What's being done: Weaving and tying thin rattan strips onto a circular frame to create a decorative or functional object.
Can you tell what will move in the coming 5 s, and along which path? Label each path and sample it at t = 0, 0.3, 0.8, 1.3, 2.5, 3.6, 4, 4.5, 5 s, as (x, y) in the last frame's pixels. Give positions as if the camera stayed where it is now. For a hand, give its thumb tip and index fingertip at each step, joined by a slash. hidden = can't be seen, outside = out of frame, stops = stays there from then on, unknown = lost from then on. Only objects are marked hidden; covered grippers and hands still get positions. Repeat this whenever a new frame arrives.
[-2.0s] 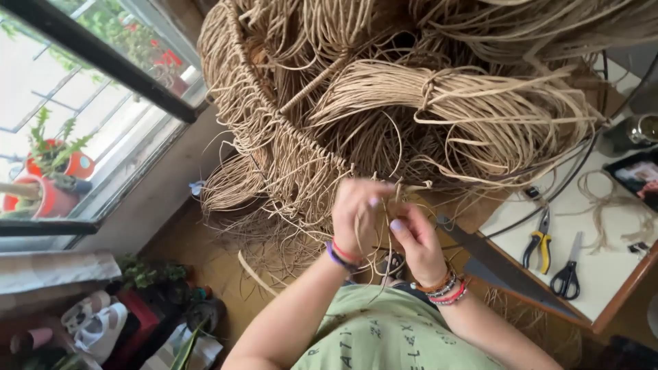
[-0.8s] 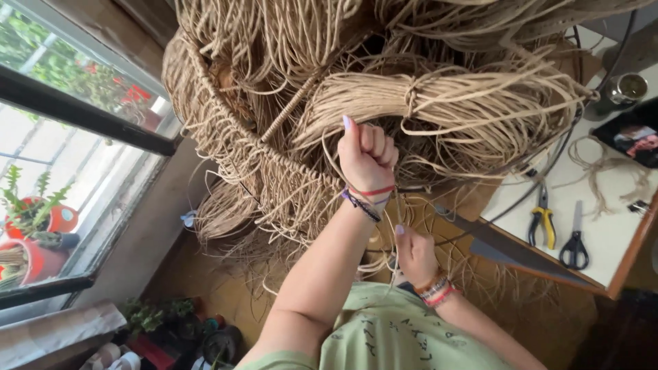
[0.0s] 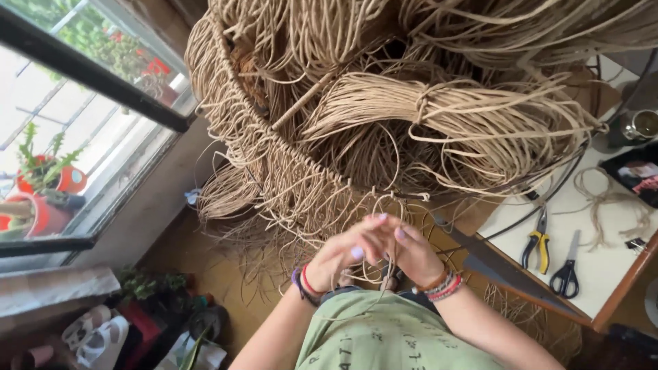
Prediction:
thin tan rattan strip: (391, 242) (385, 220) (389, 205) (361, 192) (332, 212) hidden hidden hidden hidden
thin tan rattan strip: hidden hidden hidden hidden hidden hidden hidden (499, 278) (549, 340)
left hand: (362, 249)/(380, 263) (371, 223)/(384, 214) (383, 196)/(397, 201) (364, 198)/(362, 190) (306, 218)/(294, 216) outside (547, 329)/(569, 326) (505, 299)/(526, 289) (547, 330)/(544, 344)
right hand: (392, 226)/(369, 217) (378, 232)/(369, 242) (402, 198)/(397, 189) (400, 198)/(373, 188) (389, 237)/(382, 207) outside (532, 323)/(555, 316) (487, 265)/(507, 258) (557, 362)/(558, 360)

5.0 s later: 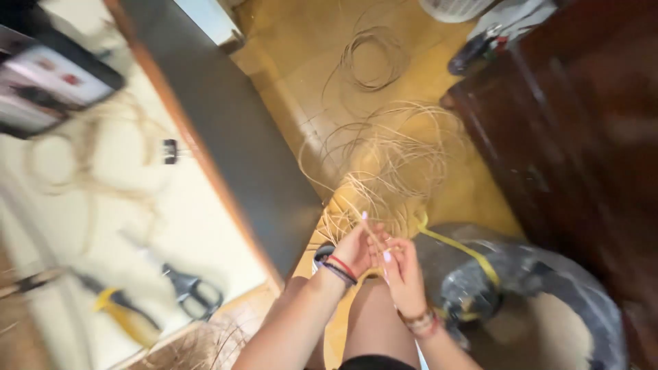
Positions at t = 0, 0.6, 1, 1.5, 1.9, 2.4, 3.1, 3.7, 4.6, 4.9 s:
thin tan rattan strip: (370, 231) (409, 290) outside outside outside outside outside outside outside outside
left hand: (367, 215)/(382, 228) (430, 321)/(452, 345) outside outside outside outside outside outside unknown
right hand: (387, 254)/(387, 248) outside outside outside outside outside/(516, 365) outside outside outside outside

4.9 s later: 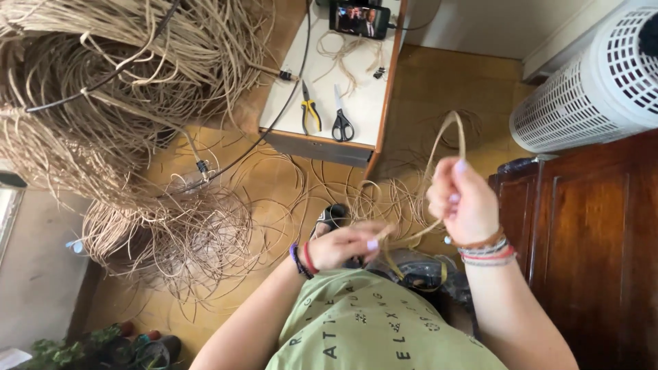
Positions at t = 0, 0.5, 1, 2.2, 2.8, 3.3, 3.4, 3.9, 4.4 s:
thin tan rattan strip: (432, 224) (359, 204) (277, 209) (166, 201) (142, 192) (144, 182) (140, 182) (131, 183) (138, 188)
left hand: (379, 244)/(371, 262) (353, 228)/(362, 245) (232, 206)/(248, 182) (154, 228)/(152, 207) (101, 208)/(112, 201) (85, 212)/(110, 197) (75, 208)/(74, 215) (65, 204)/(74, 211) (87, 215)/(85, 216)
right hand: (461, 161)/(438, 168) (376, 174)/(359, 158) (317, 214)/(314, 215) (181, 206)/(186, 203) (176, 192)/(177, 191) (186, 179)/(189, 179) (195, 183)/(199, 183) (182, 181)/(186, 178) (178, 177)/(182, 179)

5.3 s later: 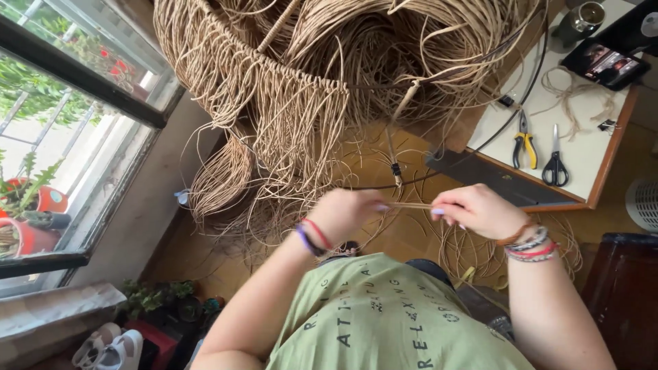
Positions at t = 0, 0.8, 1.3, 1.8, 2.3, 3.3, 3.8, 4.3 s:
thin tan rattan strip: (411, 206) (397, 205) (398, 192) (389, 128) (386, 102) (407, 115) (407, 133) (405, 143)
left hand: (384, 208)/(384, 202) (383, 211)/(380, 224) (385, 194)/(386, 205) (366, 149)/(365, 143) (385, 121)/(373, 87) (396, 98)/(392, 89) (402, 161)/(396, 170) (402, 170)/(403, 171)
right hand: (439, 207)/(437, 218) (417, 205)/(404, 197) (417, 199)/(410, 195) (428, 114)/(408, 116) (393, 92)/(388, 97) (413, 123)/(412, 121) (408, 124)/(402, 125) (415, 120)/(410, 123)

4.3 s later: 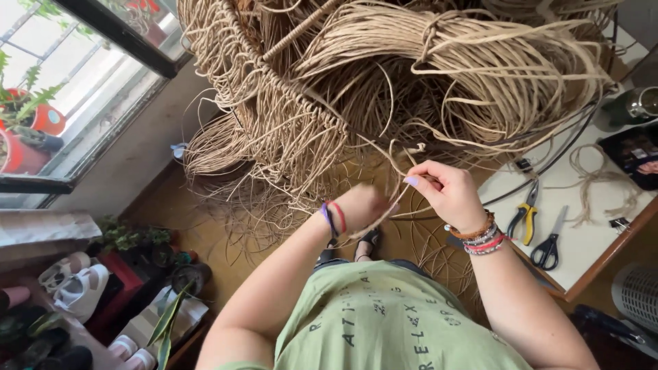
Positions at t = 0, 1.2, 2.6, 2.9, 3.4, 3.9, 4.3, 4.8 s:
thin tan rattan strip: (397, 190) (382, 194) (392, 191) (396, 177) (393, 183) (383, 189) (378, 168) (371, 149)
left hand: (388, 212)/(390, 212) (338, 211)/(332, 216) (359, 207)/(357, 208) (399, 186)/(398, 184) (383, 208)/(377, 207) (338, 224)/(337, 223) (379, 175)/(380, 164) (371, 93)/(372, 92)
right hand: (411, 177)/(406, 176) (410, 179)/(403, 181) (415, 175)/(404, 180) (408, 176)/(398, 183) (407, 176)/(398, 179) (401, 177)/(391, 180) (391, 171)/(380, 175) (386, 175)/(379, 170)

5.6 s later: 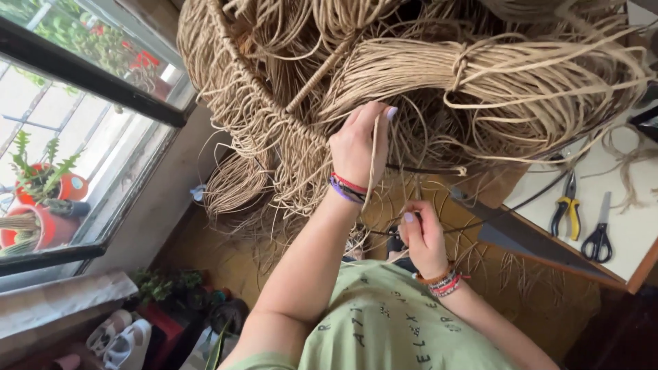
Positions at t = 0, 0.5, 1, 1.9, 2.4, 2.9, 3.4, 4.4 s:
thin tan rattan strip: (396, 185) (392, 196) (395, 180) (376, 186) (347, 220) (328, 220) hidden hidden
left hand: (392, 109)/(389, 112) (367, 222)/(365, 227) (386, 175)/(406, 180) (369, 211)/(363, 211) (306, 213)/(303, 220) (281, 216)/(267, 220) (475, 275)/(472, 271) (573, 310)/(579, 306)
right hand: (411, 215)/(402, 211) (393, 212)/(385, 225) (405, 168)/(399, 154) (416, 169)/(385, 152) (386, 220)/(381, 213) (388, 221)/(377, 214) (460, 292)/(454, 274) (550, 315)/(578, 308)

